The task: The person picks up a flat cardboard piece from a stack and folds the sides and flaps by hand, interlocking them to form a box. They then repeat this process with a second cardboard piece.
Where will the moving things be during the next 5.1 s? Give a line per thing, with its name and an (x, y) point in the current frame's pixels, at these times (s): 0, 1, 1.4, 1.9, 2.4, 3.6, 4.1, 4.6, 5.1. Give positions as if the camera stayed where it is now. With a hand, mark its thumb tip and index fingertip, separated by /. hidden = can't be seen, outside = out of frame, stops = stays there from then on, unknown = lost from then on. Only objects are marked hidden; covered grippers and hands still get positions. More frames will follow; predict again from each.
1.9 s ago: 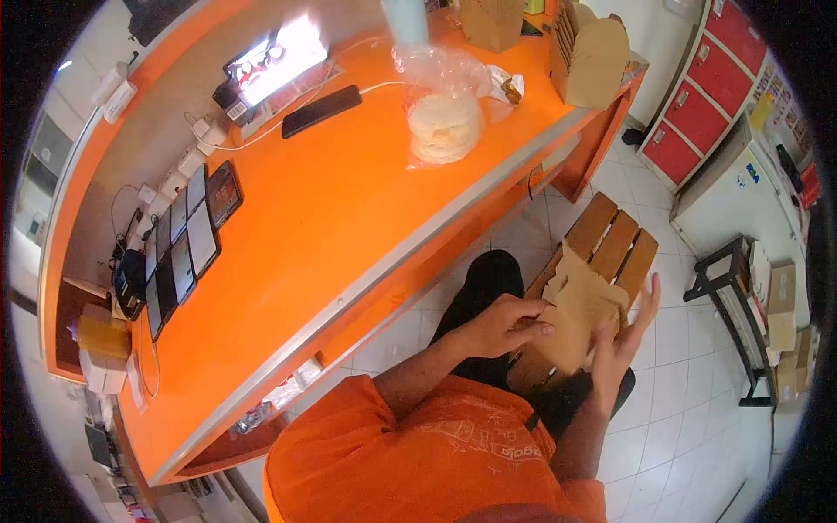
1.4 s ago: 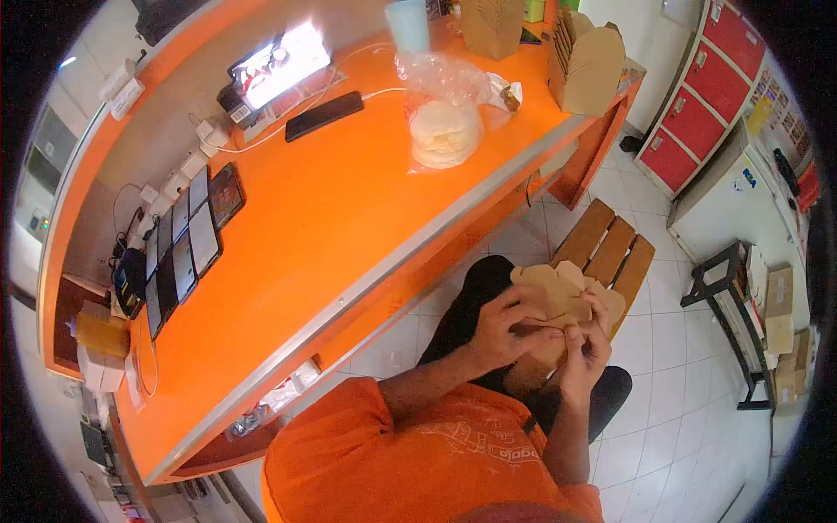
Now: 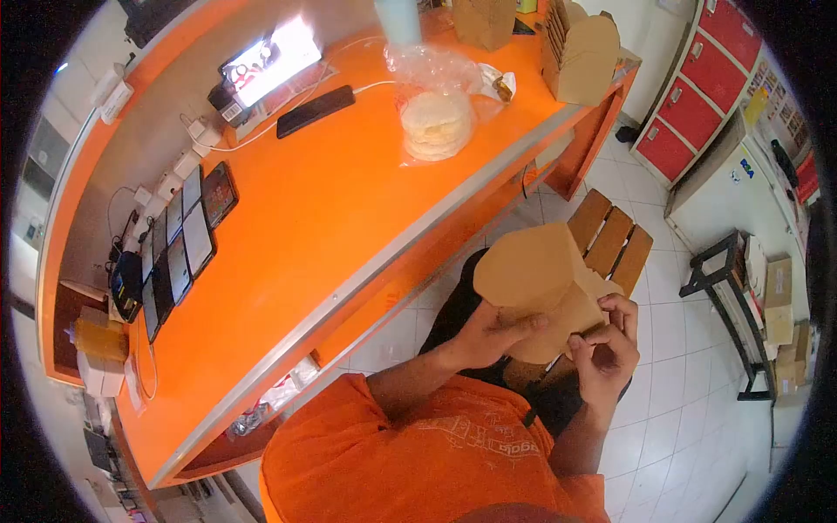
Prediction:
brown cardboard takeout box: (540, 288) (547, 296) (554, 300) (538, 282) (547, 283) (655, 313) (667, 350) (696, 317) (615, 293)
stack of nested cardboard boxes: (581, 55) (581, 55) (581, 55) (581, 55) (581, 55) (586, 56) (595, 59) (622, 304) (589, 308)
left hand: (540, 321)/(546, 291) (527, 306)/(545, 297) (531, 309)/(544, 295) (544, 323)/(549, 303) (548, 316)/(552, 302) (589, 72)/(543, 42) (603, 85)/(539, 30) (598, 321)/(585, 235) (552, 319)/(543, 257)
right hand: (567, 344)/(582, 342) (570, 310)/(590, 262) (581, 302)/(598, 267) (590, 292)/(588, 287) (588, 292)/(586, 300) (665, 351)/(691, 314) (669, 384)/(673, 351) (675, 379)/(721, 338) (660, 368)/(674, 345)

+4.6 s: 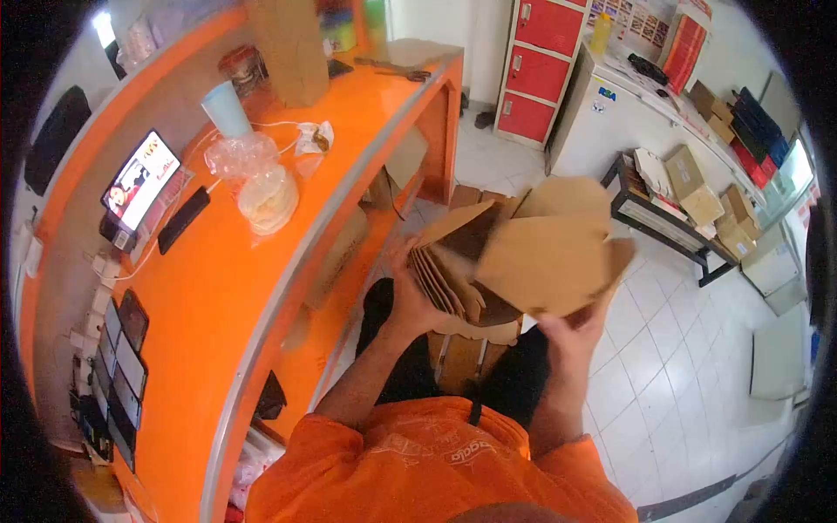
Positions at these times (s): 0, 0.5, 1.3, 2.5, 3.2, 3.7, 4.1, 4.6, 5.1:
brown cardboard takeout box: (552, 255) (483, 270) hidden hidden hidden hidden hidden hidden hidden
stack of nested cardboard boxes: (460, 281) (452, 297) (462, 338) (507, 216) (498, 217) stops
brown foldable cardboard box blank: (453, 276) (453, 276) (453, 276) (453, 276) (409, 310) (270, 367) (288, 319) (324, 324) (349, 315)
left hand: (473, 303)/(413, 237) (437, 319)/(399, 271) (443, 351)/(438, 303) (427, 336)/(418, 315) (426, 333)/(419, 316) (402, 307)/(424, 298) (384, 311)/(408, 305) (373, 298)/(395, 293) (396, 295)/(395, 287)
right hand: (551, 321)/(600, 258) (540, 317)/(546, 290) (452, 345)/(446, 318) (499, 245)/(522, 231) (519, 274)/(520, 273) (478, 281)/(488, 269) (418, 320)/(405, 308) (416, 333)/(406, 316) (444, 295)/(445, 289)

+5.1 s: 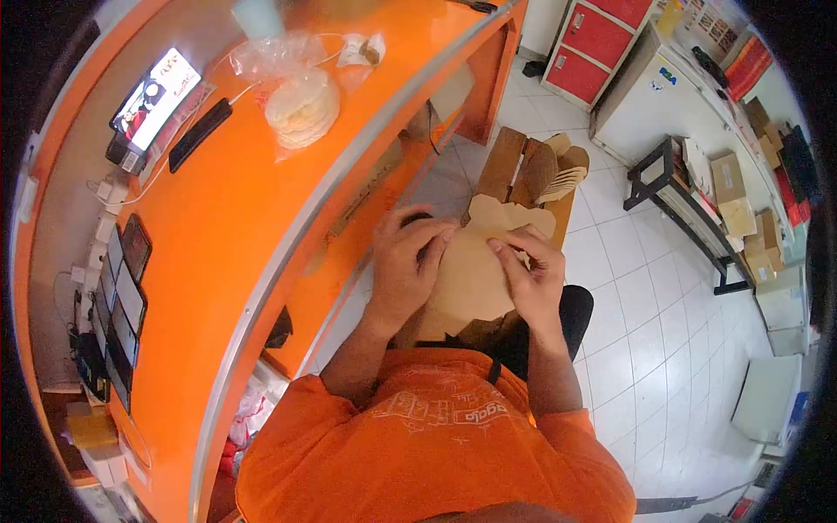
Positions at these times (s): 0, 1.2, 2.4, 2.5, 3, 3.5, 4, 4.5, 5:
brown foldable cardboard box blank: (468, 281) (430, 239) (461, 238) (466, 235) (455, 314) (460, 306) (474, 273) (472, 274) (464, 279)
left hand: (447, 236)/(447, 226) (468, 278)/(474, 259) (463, 254)/(466, 236) (467, 263)/(471, 245) (461, 297)/(460, 292) (460, 275)/(445, 249) (460, 277)/(436, 249) (469, 280)/(469, 258) (463, 277)/(464, 261)
right hand: (500, 244)/(501, 237) (512, 275)/(530, 256) (521, 285)/(532, 295) (533, 281)/(542, 280) (478, 289)/(474, 259) (480, 291)/(475, 286) (506, 263)/(505, 257) (518, 264)/(516, 255) (509, 282)/(498, 265)

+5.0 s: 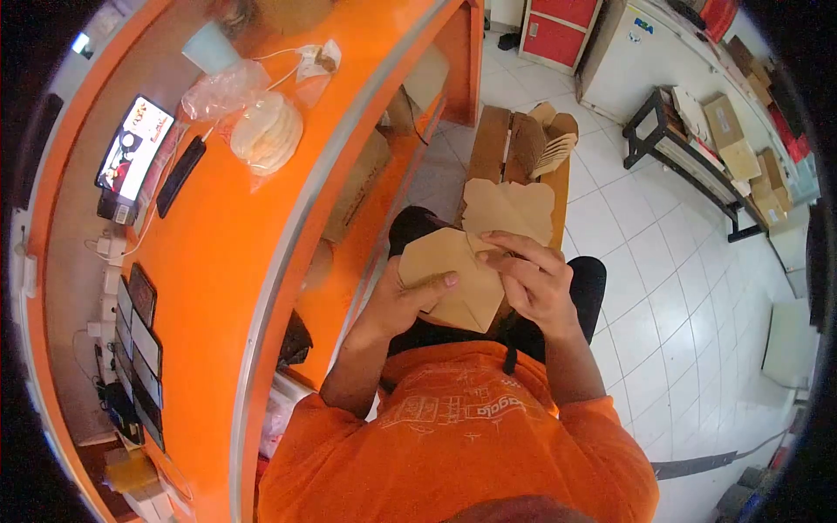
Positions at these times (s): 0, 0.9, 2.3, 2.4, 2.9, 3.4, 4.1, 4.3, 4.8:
brown foldable cardboard box blank: (452, 277) (462, 272) (454, 255) (481, 242) (464, 274) (448, 314) (475, 246) (450, 252) (443, 272)
left hand: (452, 274)/(453, 257) (466, 276)/(463, 247) (424, 252)/(433, 213) (427, 258)/(435, 215) (460, 283)/(461, 263) (442, 269)/(425, 255) (458, 267)/(448, 236) (449, 263)/(450, 235) (433, 253)/(444, 234)
right hand: (502, 272)/(486, 257) (480, 244)/(478, 240) (475, 314)/(483, 252) (514, 265)/(524, 215) (484, 265)/(490, 230) (467, 281)/(460, 266) (521, 214)/(517, 211) (502, 225)/(495, 211) (502, 260)/(485, 247)

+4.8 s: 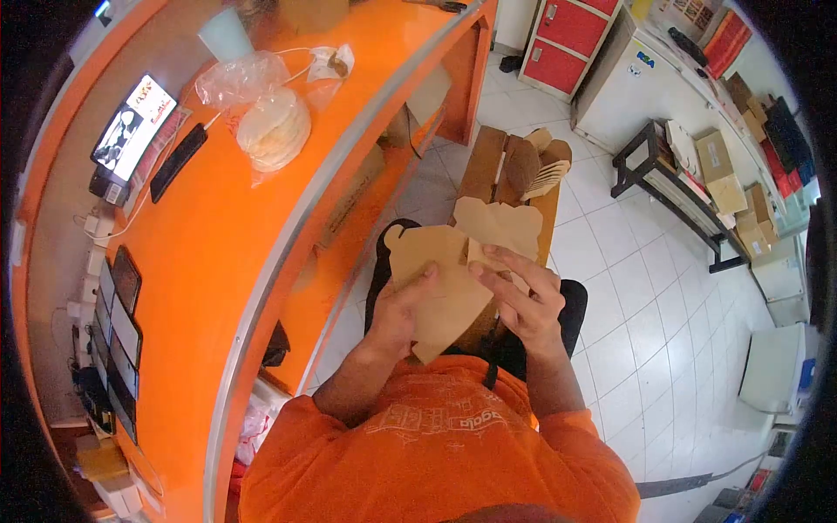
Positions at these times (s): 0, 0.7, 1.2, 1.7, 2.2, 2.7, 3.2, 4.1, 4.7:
brown foldable cardboard box blank: (438, 285) (445, 292) (456, 279) (487, 253) (454, 277) (460, 301) (441, 262) (439, 245) (454, 258)
left hand: (430, 266)/(440, 249) (436, 283)/(445, 254) (450, 277)/(459, 258) (467, 310)/(463, 303) (462, 293)/(438, 269) (401, 276)/(461, 264) (441, 282)/(447, 255) (455, 273)/(461, 258) (461, 281)/(465, 261)
right hand: (496, 278)/(482, 264) (496, 273)/(481, 255) (492, 266)/(482, 258) (533, 244)/(534, 217) (477, 287)/(479, 288) (492, 331)/(500, 317) (487, 296)/(504, 285) (505, 251)/(498, 245) (513, 254)/(513, 278)

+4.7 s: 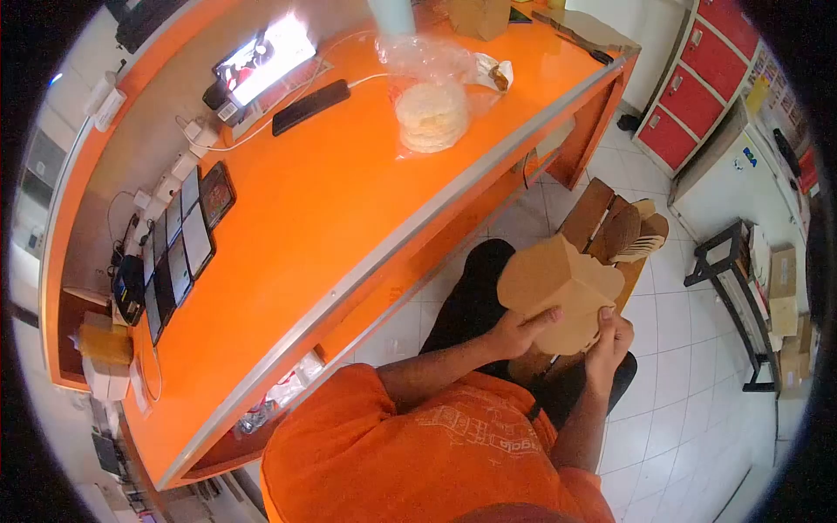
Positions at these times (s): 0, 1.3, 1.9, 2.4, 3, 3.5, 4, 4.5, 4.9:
brown foldable cardboard box blank: (556, 293) (541, 331) (608, 291) (703, 233) (666, 200) (638, 209) (638, 212) (630, 215) (630, 215)
left hand: (555, 315)/(563, 299) (539, 346)/(555, 324) (586, 316)/(598, 252) (630, 240)/(622, 194) (625, 242)/(616, 188) (627, 246)/(612, 199) (628, 249)/(612, 201) (608, 245)/(613, 185) (596, 281)/(600, 229)
right hand: (607, 307)/(598, 328) (556, 358)/(577, 289) (611, 331)/(654, 282) (703, 245)/(709, 262) (672, 212)/(686, 222) (652, 207)/(668, 198) (627, 206)/(633, 208) (661, 217)/(663, 219) (603, 306)/(608, 311)

